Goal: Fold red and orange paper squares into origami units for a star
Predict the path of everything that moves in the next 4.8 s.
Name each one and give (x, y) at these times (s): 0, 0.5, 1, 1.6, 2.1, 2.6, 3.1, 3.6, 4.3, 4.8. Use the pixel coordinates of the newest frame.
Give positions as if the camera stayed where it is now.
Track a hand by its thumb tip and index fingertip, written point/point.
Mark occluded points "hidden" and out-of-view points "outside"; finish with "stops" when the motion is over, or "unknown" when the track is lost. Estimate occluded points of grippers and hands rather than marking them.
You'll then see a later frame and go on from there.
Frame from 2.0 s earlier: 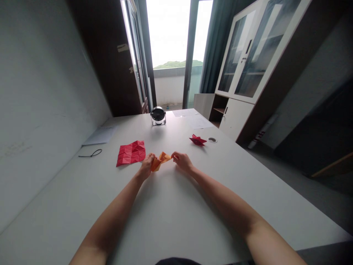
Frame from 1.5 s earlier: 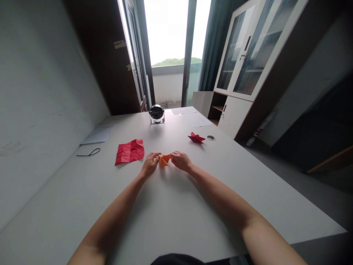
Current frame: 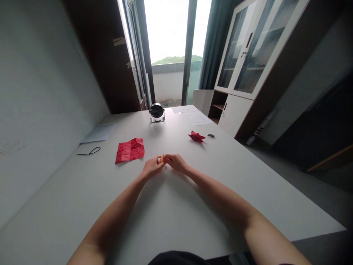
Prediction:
orange origami paper: (163, 158) (163, 159) (164, 158) (163, 155) (163, 152) (164, 152) (165, 153) (168, 155) (155, 150) (138, 151)
left hand: (165, 163)/(162, 157) (165, 165)/(163, 155) (164, 161)/(163, 151) (159, 154)/(160, 152) (155, 151)/(158, 152) (155, 151)/(159, 152) (156, 153)/(156, 155) (164, 160)/(163, 158) (140, 148)/(140, 148) unknown
right hand: (166, 161)/(164, 162) (167, 162)/(166, 164) (168, 155)/(167, 156) (174, 150)/(174, 151) (174, 149)/(175, 149) (172, 150)/(174, 153) (173, 150)/(176, 154) (173, 150)/(174, 153) (175, 148)/(177, 152) (174, 148)/(174, 151)

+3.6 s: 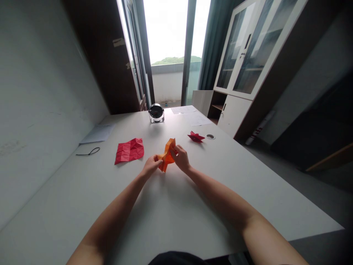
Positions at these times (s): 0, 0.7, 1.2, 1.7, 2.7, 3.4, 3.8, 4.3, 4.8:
orange origami paper: (167, 155) (155, 150) (137, 151) (121, 152) stops
red origami paper: (195, 138) (195, 138) (195, 138) (195, 138) (185, 137) (184, 137) (160, 157) stops
left hand: (163, 161)/(163, 158) (140, 148)/(140, 148) unknown
right hand: (172, 150)/(173, 154) (174, 149)/(177, 152) (174, 148)/(174, 152) (202, 141)/(200, 140) (187, 142)/(185, 136) (185, 140)/(183, 138) (163, 160)/(161, 159) (165, 156)/(163, 157) (167, 156)/(166, 157)

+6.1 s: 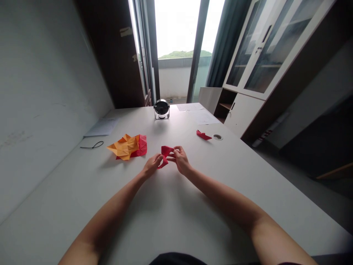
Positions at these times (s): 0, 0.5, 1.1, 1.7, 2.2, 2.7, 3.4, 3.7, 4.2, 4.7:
red origami paper: (165, 155) (168, 157) (168, 160) (157, 160) (161, 163) (163, 153) (161, 156) (164, 156) (166, 160) (167, 160)
left hand: (163, 156)/(164, 161) (166, 160)/(166, 155) (166, 160)/(167, 157) (154, 154)/(155, 157) (162, 157)/(162, 159) (156, 152)/(157, 152) (154, 150)/(154, 150) (154, 152)/(150, 152) (161, 155)/(160, 154) (163, 157)/(164, 161)
right hand: (173, 150)/(175, 149) (175, 149)/(176, 149) (173, 150)/(173, 150) (167, 159)/(166, 160) (165, 159)/(163, 156) (175, 148)/(176, 151) (175, 148)/(172, 153) (172, 151)/(175, 154) stops

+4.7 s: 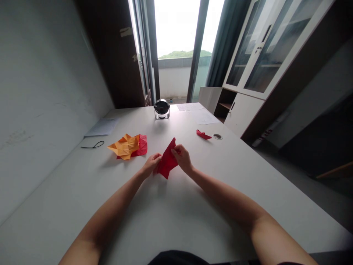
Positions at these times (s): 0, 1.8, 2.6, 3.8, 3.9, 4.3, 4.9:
red origami paper: (168, 159) (123, 144) (120, 145) stops
red origami paper: (204, 135) (204, 135) (202, 135) (159, 155) (158, 156) (159, 156) (159, 159)
left hand: (163, 156)/(164, 160) (119, 148)/(117, 143) (133, 153)/(132, 149) (154, 156)/(155, 156) stops
right hand: (173, 150)/(175, 153) (175, 147)/(177, 148) (199, 136)/(198, 136) (169, 156)/(167, 158) (168, 157)/(166, 159) (166, 159)/(163, 157) (168, 159)/(167, 159)

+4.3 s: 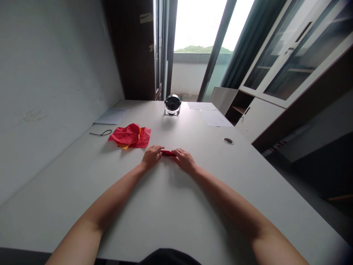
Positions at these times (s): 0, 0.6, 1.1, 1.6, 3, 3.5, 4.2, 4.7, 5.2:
red origami paper: (168, 153) (167, 156) (169, 151) (168, 149) (170, 153) (172, 153) (171, 142) (174, 152) (172, 154)
left hand: (162, 153)/(165, 149) (161, 154)/(164, 151) (155, 148)/(157, 146) (152, 148)/(154, 146) (168, 157)/(172, 157) (167, 155)/(171, 156) (163, 149)/(165, 150) stops
right hand: (173, 157)/(171, 155) (176, 157)/(174, 157) (184, 150)/(182, 151) (187, 152)/(183, 152) (175, 157)/(172, 154) (175, 155)/(172, 149) (182, 148)/(181, 149) (185, 146)/(187, 146) (182, 147)/(183, 149)

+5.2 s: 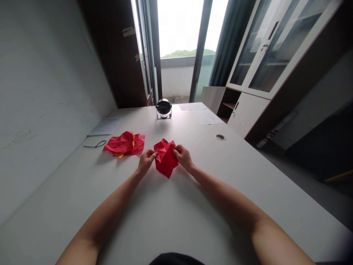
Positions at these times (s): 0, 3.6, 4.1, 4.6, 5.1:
red origami paper: (166, 157) (123, 143) stops

